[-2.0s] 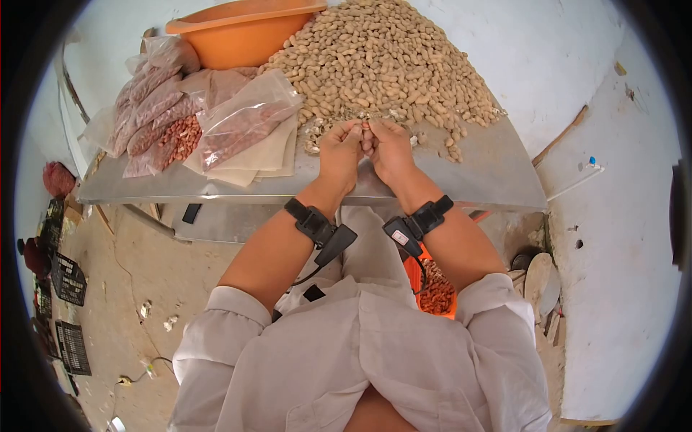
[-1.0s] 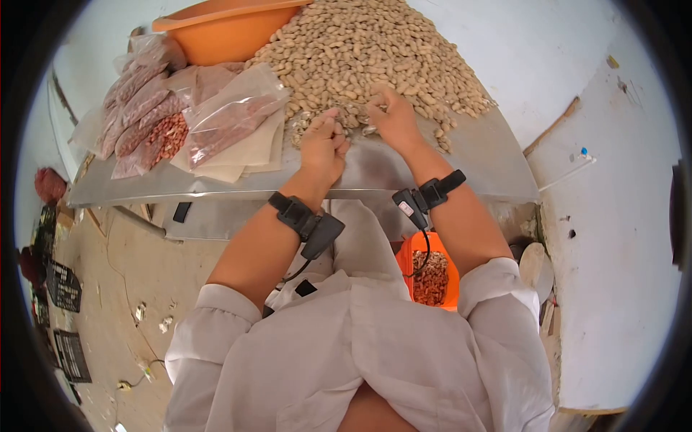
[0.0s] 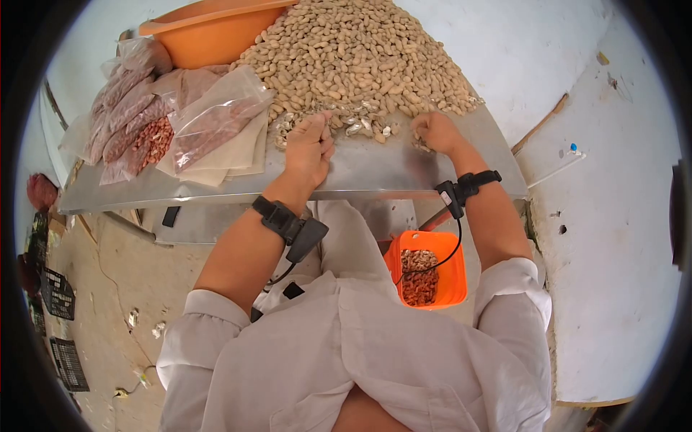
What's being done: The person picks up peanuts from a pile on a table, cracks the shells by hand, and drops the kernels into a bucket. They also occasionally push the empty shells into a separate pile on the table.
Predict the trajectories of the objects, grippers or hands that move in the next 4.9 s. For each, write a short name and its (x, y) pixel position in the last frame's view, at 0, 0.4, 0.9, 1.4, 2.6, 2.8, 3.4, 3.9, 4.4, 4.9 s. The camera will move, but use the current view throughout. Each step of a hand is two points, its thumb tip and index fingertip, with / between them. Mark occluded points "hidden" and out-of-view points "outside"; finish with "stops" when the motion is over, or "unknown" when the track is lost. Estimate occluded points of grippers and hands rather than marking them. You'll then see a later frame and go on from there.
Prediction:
peanut pod: hidden (403, 116) (340, 119) (337, 124) (329, 119) (319, 118) hidden hidden hidden hidden
left hand: (322, 115)/(330, 115) (325, 117)/(332, 116) (337, 124)/(341, 116) (333, 128)/(337, 121) (322, 120)/(328, 113) (312, 117)/(322, 120) (313, 116)/(322, 117) (322, 114)/(329, 117) (323, 116)/(331, 117) (336, 121)/(341, 118)
right hand: (419, 133)/(412, 129) (403, 122)/(399, 117) (346, 119)/(338, 117) (339, 130)/(333, 131) (335, 115)/(330, 123) (326, 117)/(323, 121) (365, 107)/(367, 90) (430, 117)/(428, 120) (428, 125)/(425, 121) (349, 125)/(344, 116)

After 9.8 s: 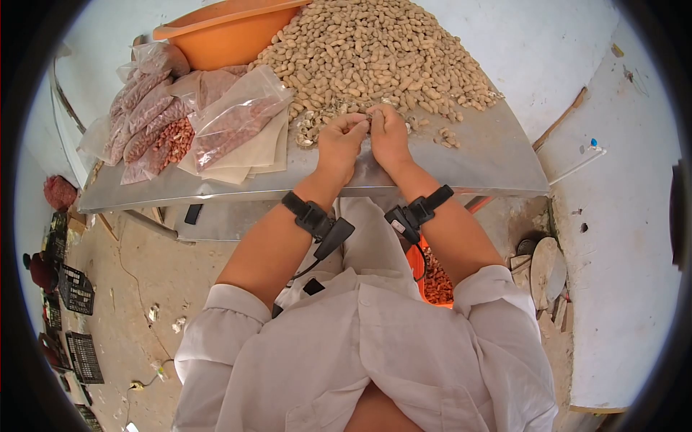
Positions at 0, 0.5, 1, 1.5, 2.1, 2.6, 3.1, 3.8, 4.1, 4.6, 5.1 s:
peanut pod: hidden hidden hidden (420, 120) (368, 125) (367, 127) (364, 121) (346, 119) (341, 115) (347, 115) (363, 116)
left hand: (365, 124)/(368, 119) (353, 117)/(356, 118) (334, 112)/(337, 118) (359, 120)/(362, 115) (366, 124)/(366, 124) (366, 125)/(367, 124) (359, 119)/(362, 118) (348, 124)/(350, 122) (339, 119)/(340, 123) (339, 116)/(345, 121) (345, 115)/(350, 115)
right hand: (378, 113)/(372, 111) (378, 111)/(378, 107) (462, 134)/(462, 129) (423, 125)/(421, 121) (370, 132)/(368, 128) (370, 132)/(369, 129) (369, 125)/(364, 129) (355, 123)/(354, 116) (348, 123)/(348, 115) (354, 112)/(352, 107) (371, 108)/(364, 106)

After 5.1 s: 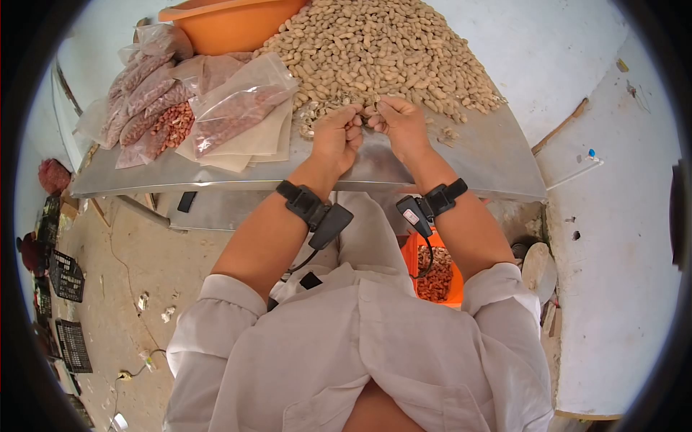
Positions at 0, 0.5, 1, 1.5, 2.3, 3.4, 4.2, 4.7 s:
peanut pod: hidden hidden hidden hidden (433, 113) (366, 105) (371, 112) (370, 111)
left hand: (352, 108)/(358, 108) (353, 105)/(361, 109) (355, 103)/(361, 112) (355, 103)/(362, 113) (355, 103)/(362, 116) (353, 107)/(357, 106) (371, 115)/(376, 116) (372, 116)/(377, 121)
right hand: (380, 103)/(372, 100) (434, 95)/(431, 91) (441, 114)/(436, 102) (436, 114)/(427, 107) (440, 118)/(435, 116) (377, 106)/(370, 101) (374, 111)/(370, 114) (375, 109)/(370, 114)

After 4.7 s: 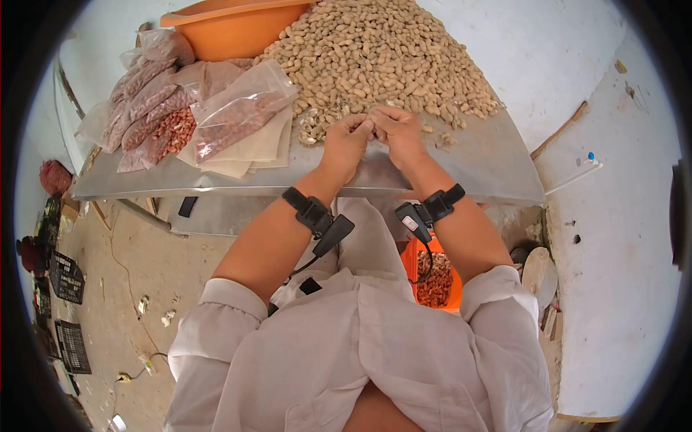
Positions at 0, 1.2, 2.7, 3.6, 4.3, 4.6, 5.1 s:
left hand: (371, 123)/(376, 128) (361, 119)/(368, 126) (348, 113)/(353, 118) (355, 113)/(359, 111) (353, 116)/(356, 118) stops
right hand: (373, 116)/(369, 121) (373, 112)/(367, 112) (376, 116)/(378, 99) (364, 120)/(361, 113) (362, 124)/(361, 124) (364, 121)/(359, 123) (363, 110)/(358, 113)

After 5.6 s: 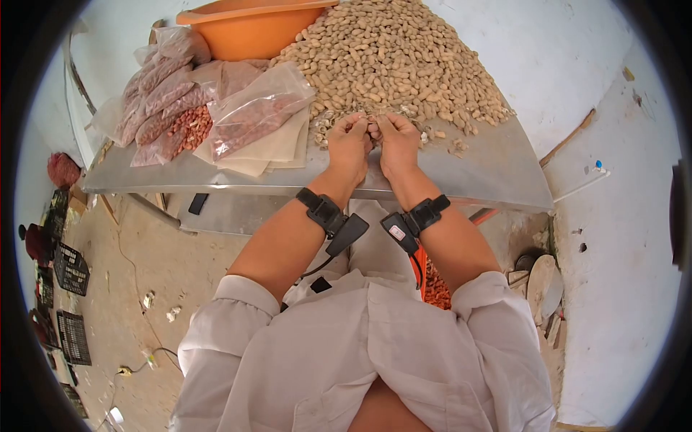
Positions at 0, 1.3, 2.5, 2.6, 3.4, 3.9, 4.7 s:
left hand: (363, 119)/(365, 116) (366, 118)/(374, 119) (378, 119)/(381, 119) (367, 91)/(367, 97) (298, 82)/(294, 80) (379, 84)/(384, 78) (392, 164)/(403, 153)
right hand: (380, 117)/(374, 115) (379, 115)/(376, 121) (430, 128)/(429, 120) (439, 138)/(437, 129) (444, 146)/(442, 139) (445, 147)/(442, 141) (463, 98)/(463, 84)

